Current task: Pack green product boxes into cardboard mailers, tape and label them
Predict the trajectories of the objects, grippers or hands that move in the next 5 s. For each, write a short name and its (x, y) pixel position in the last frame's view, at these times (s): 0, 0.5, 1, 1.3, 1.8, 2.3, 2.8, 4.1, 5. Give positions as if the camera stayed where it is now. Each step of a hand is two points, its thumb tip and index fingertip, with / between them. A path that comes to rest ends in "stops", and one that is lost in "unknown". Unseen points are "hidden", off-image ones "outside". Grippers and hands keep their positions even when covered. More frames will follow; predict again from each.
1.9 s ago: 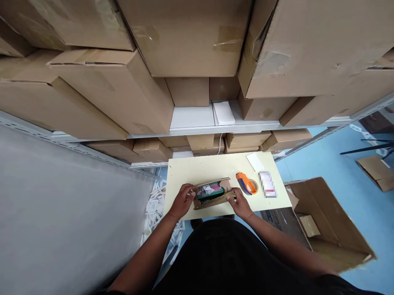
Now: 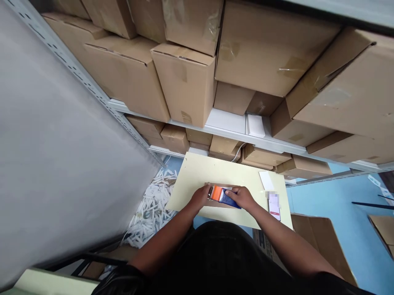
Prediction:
small cardboard mailer box: (220, 197) (219, 198) (218, 198) (218, 198) (223, 197) (225, 195) (228, 195) (224, 194) (224, 186)
orange and blue tape dispenser: (223, 196) (219, 197) (218, 197) (221, 197) (222, 194) (225, 192) (273, 199) (256, 199) (258, 202)
left hand: (210, 184)/(214, 192) (212, 190)/(212, 192) (198, 190)/(201, 191) (195, 190)/(197, 191) (211, 204)/(209, 184) (217, 205)/(212, 183) (217, 205)/(213, 183) (210, 208)/(202, 184) (209, 187)/(209, 189)
right hand: (227, 191)/(236, 200) (220, 191)/(229, 200) (217, 193)/(225, 199) (220, 192)/(229, 198) (221, 189)/(229, 194) (220, 188)/(228, 193) (268, 192)/(276, 203) (255, 202)/(256, 206) (238, 190)/(237, 192)

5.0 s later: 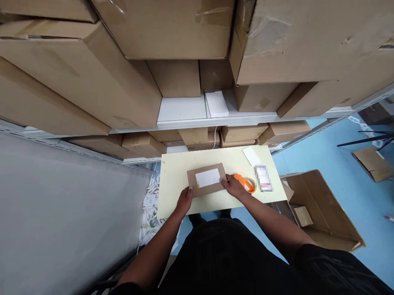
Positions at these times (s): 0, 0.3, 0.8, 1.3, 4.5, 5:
orange and blue tape dispenser: (245, 184) (243, 182) (244, 190) (255, 191) (230, 203) (218, 168)
left hand: (191, 186)/(194, 187) (190, 195)/(191, 196) (235, 177)/(233, 181) (248, 182)/(242, 186) (210, 194)/(204, 176) (210, 198)/(204, 176)
right hand: (222, 179)/(223, 180) (240, 190)/(244, 186) (248, 195)/(249, 199) (255, 193)/(256, 200) (232, 193)/(225, 197) (219, 161)/(219, 168)

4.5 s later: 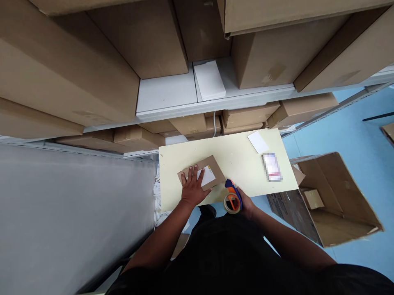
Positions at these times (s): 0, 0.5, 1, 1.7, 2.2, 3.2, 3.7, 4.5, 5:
orange and blue tape dispenser: (233, 197) (219, 161) (231, 201) (228, 172) (226, 176) (236, 192) (244, 203) (162, 91) (164, 87)
left hand: (211, 189)/(203, 170) (211, 193)/(203, 171) (214, 188)/(203, 169) (201, 192)/(200, 172) (211, 194)/(200, 173) (212, 190)/(202, 170) (212, 192)/(201, 171) (186, 219)/(186, 209) (180, 192)/(180, 184)
right hand: (236, 185)/(228, 190) (221, 152)/(220, 159) (232, 189)/(225, 196) (229, 162)/(227, 169) (229, 169)/(221, 175) unknown

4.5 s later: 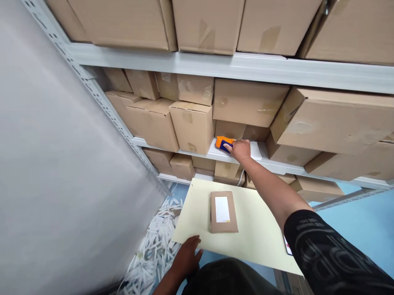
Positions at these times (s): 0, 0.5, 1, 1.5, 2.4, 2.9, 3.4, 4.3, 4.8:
small cardboard mailer box: (223, 211) (223, 211) (225, 213) (229, 217) (230, 222) (231, 222) (241, 210) stops
left hand: (200, 251)/(202, 241) (207, 217)/(207, 211) (216, 202)/(214, 200) (218, 199)/(216, 206) (216, 222)/(212, 216) (224, 210)/(225, 210) (279, 213)/(276, 212) (276, 200)/(273, 194) (274, 196)/(273, 192)
right hand: (225, 145)/(233, 149) (238, 190)/(239, 198) (242, 217)/(238, 225) (246, 203)/(244, 213) (248, 227)/(248, 228) (257, 235)/(255, 243) (268, 236)/(268, 241) (276, 238)/(275, 242) (279, 237)/(278, 241)

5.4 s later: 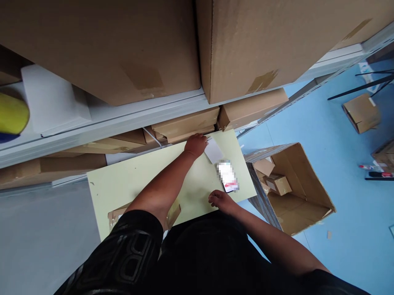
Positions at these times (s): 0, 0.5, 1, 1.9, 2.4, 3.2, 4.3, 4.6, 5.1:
white shipping label: (214, 150) (214, 151) (213, 151) (221, 176) (218, 174) (217, 195) (126, 241) (117, 253) (129, 252)
left hand: (207, 143)/(206, 143) (207, 144)/(207, 145) (214, 159)/(213, 159) (216, 164)/(221, 164) (213, 159)/(217, 149) (213, 157)/(216, 148) (75, 290)/(97, 268) outside outside
right hand: (209, 198)/(210, 201) (207, 196)/(208, 199) (224, 161)/(223, 170) (230, 187)/(231, 191) (226, 184)/(227, 188) (230, 202)/(231, 206) outside/(110, 273) outside/(90, 273) outside/(113, 267)

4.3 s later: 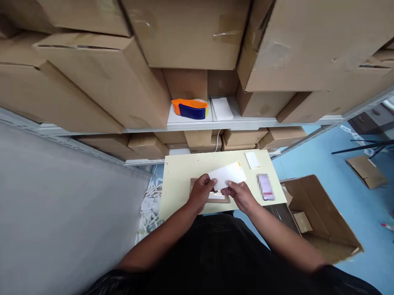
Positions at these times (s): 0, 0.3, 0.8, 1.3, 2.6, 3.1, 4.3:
white shipping label: (227, 175) (222, 179) (232, 179) (249, 177) (209, 201) (206, 198) (210, 193)
white label backing paper: hidden hidden hidden hidden (200, 204) (146, 229) hidden
left hand: (218, 180)/(215, 182) (203, 187)/(205, 190) (215, 189)/(215, 192) (236, 190)/(236, 192) (188, 214)/(188, 217) (138, 235)/(137, 243) (199, 193)/(199, 188)
right hand: (228, 181)/(225, 184) (215, 184)/(215, 181) (228, 187)/(226, 182) (245, 186)/(242, 181) (220, 191)/(218, 195) (217, 191)/(217, 195) (221, 199)/(218, 197)

